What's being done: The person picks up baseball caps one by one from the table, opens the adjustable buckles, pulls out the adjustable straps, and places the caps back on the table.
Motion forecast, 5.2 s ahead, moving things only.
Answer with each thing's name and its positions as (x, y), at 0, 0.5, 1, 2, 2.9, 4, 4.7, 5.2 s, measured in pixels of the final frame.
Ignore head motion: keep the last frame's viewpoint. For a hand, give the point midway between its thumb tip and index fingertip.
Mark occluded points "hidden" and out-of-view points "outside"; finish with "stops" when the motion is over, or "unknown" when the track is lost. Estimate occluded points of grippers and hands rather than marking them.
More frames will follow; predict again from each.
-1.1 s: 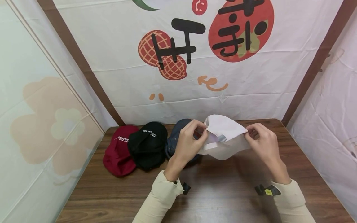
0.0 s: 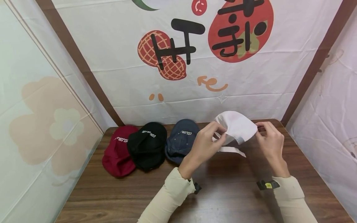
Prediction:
white baseball cap: (235, 128) (236, 131) (237, 134) (240, 139) (240, 141) stops
left hand: (217, 134) (223, 139) (228, 143) (237, 152) (239, 155) (229, 154) (218, 149) (204, 146)
right hand: (249, 126) (250, 130) (251, 133) (252, 137) (252, 141) (251, 137) (240, 136) (227, 139)

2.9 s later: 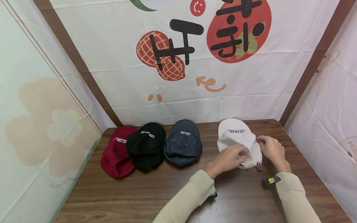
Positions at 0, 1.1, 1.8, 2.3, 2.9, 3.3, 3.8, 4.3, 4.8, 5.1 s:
left hand: (238, 155) (228, 154) (217, 149) (203, 146) (185, 145) (176, 145) (170, 147) (169, 151) stops
right hand: (250, 140) (250, 137) (239, 136) (225, 139) (212, 143) (204, 145) (194, 149) (189, 155) stops

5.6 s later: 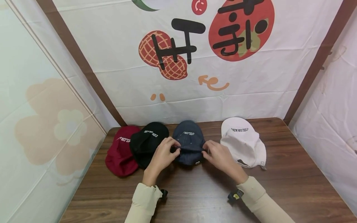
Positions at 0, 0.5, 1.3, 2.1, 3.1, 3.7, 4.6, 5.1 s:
gray-blue baseball cap: (189, 143) (190, 144) (191, 147) (192, 151) (196, 151) (199, 148) (201, 145) (199, 144)
left hand: (173, 148) (173, 144) (171, 139) (170, 135) (173, 133) (179, 141) (175, 139) (174, 137)
right hand: (196, 150) (197, 147) (196, 143) (199, 140) (204, 137) (207, 133) (209, 132) (206, 140)

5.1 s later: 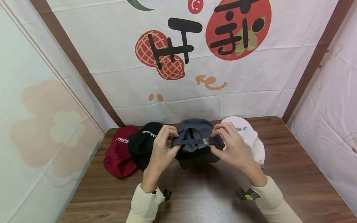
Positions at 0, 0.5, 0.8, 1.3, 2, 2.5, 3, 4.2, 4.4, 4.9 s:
gray-blue baseball cap: (197, 144) (196, 160) (200, 161) (199, 162) (199, 162) (200, 163) (201, 166) (203, 172) stops
left hand: (172, 138) (172, 137) (176, 140) (175, 142) (183, 140) (191, 138) (200, 139) (199, 137) stops

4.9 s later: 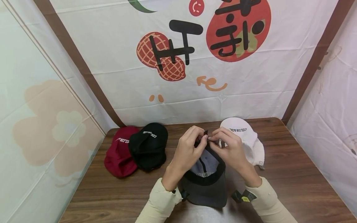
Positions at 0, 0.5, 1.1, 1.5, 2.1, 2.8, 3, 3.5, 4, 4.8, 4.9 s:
left hand: (199, 136) (197, 137) (193, 135) (188, 132) (189, 136) (195, 141) stops

